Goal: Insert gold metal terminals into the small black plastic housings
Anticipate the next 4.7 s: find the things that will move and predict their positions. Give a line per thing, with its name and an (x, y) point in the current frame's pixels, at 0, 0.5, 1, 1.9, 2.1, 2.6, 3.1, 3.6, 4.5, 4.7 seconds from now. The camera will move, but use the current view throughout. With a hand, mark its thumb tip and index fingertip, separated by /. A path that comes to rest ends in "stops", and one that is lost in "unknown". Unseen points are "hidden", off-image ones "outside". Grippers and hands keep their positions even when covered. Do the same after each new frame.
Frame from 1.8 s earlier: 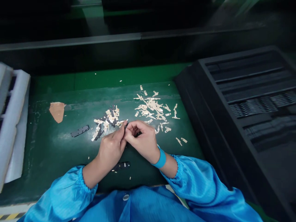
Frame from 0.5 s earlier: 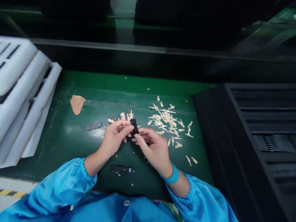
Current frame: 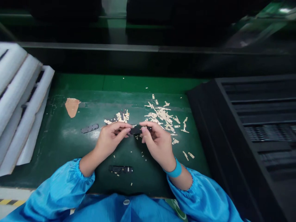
small black plastic housing: (138, 129) (141, 130) (139, 133) (131, 135) (133, 134) stops
left hand: (130, 129)/(132, 128) (132, 135)/(135, 135) (133, 136)/(133, 135) (138, 136)/(141, 135) (132, 128)/(132, 126) (132, 129)/(129, 128) (132, 130)/(130, 128) (132, 129)/(129, 130) (132, 127)/(129, 129) (131, 126)/(131, 124)
right hand: (143, 128)/(140, 125) (141, 127)/(138, 124) (138, 132)/(133, 129) (139, 126)/(135, 134) (136, 133)/(136, 140) (134, 136)/(135, 139) (134, 137)/(136, 140) (133, 138)/(135, 142) (133, 137)/(133, 139) (136, 135)/(134, 134)

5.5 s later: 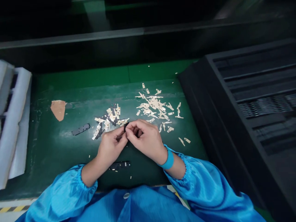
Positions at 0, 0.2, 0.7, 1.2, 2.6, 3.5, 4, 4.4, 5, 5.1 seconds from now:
left hand: (127, 133)/(131, 136) (126, 134)/(130, 137) (126, 135)/(132, 129) (126, 132)/(128, 137) (125, 134)/(132, 123) (121, 127)/(122, 126) (121, 126)/(122, 126) (119, 127)/(122, 127) (121, 130)/(122, 123) (121, 129)/(120, 125)
right hand: (129, 130)/(128, 132) (130, 130)/(129, 131) (131, 132)/(130, 135) (130, 129)/(128, 131) (132, 131)/(132, 133) (125, 129)/(127, 133) (125, 131)/(125, 134) (122, 137)/(122, 139) (121, 135)/(128, 131) (121, 135)/(127, 129)

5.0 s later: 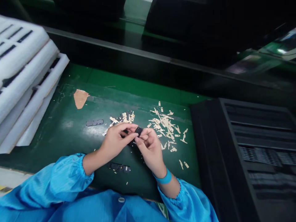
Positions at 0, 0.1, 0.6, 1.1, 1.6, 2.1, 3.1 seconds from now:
small black plastic housing: (137, 133) (138, 133) (134, 133) (133, 134) (137, 134) (139, 137) (140, 139)
left hand: (135, 133)/(137, 127) (135, 133)/(136, 129) (135, 131)/(138, 132) (136, 132)/(138, 132) stops
right hand: (135, 138)/(141, 137) (136, 137)/(141, 134) (133, 141)/(137, 137) (132, 140)/(136, 139) (132, 139)/(135, 138) (134, 138)/(135, 139) (136, 139)/(135, 141)

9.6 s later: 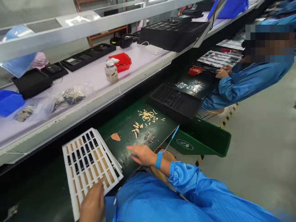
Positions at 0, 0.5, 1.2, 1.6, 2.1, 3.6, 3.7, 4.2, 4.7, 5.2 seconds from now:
small black plastic housing: (147, 136) (147, 136) (152, 137) (151, 130) (149, 127) (146, 125) stops
pink tweezers: hidden (143, 145) (155, 120) (155, 127) (155, 121) (154, 124) stops
left hand: (113, 182)/(118, 176) (141, 154)/(144, 148) (152, 138)/(151, 136) (152, 130)/(153, 129) (152, 125)/(149, 127) (148, 123)/(148, 125) stops
right hand: (133, 151)/(129, 145) (152, 144)/(147, 140) (153, 121)/(149, 121) (153, 128)/(151, 129) (153, 121)/(150, 122) (150, 125)/(149, 124) stops

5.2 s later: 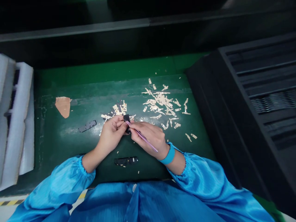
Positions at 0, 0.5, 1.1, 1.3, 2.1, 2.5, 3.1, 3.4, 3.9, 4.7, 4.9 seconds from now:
pink tweezers: (142, 137) (143, 137) (145, 134) (147, 131) (145, 133) (143, 135) (143, 136) (143, 136) (141, 137) stops

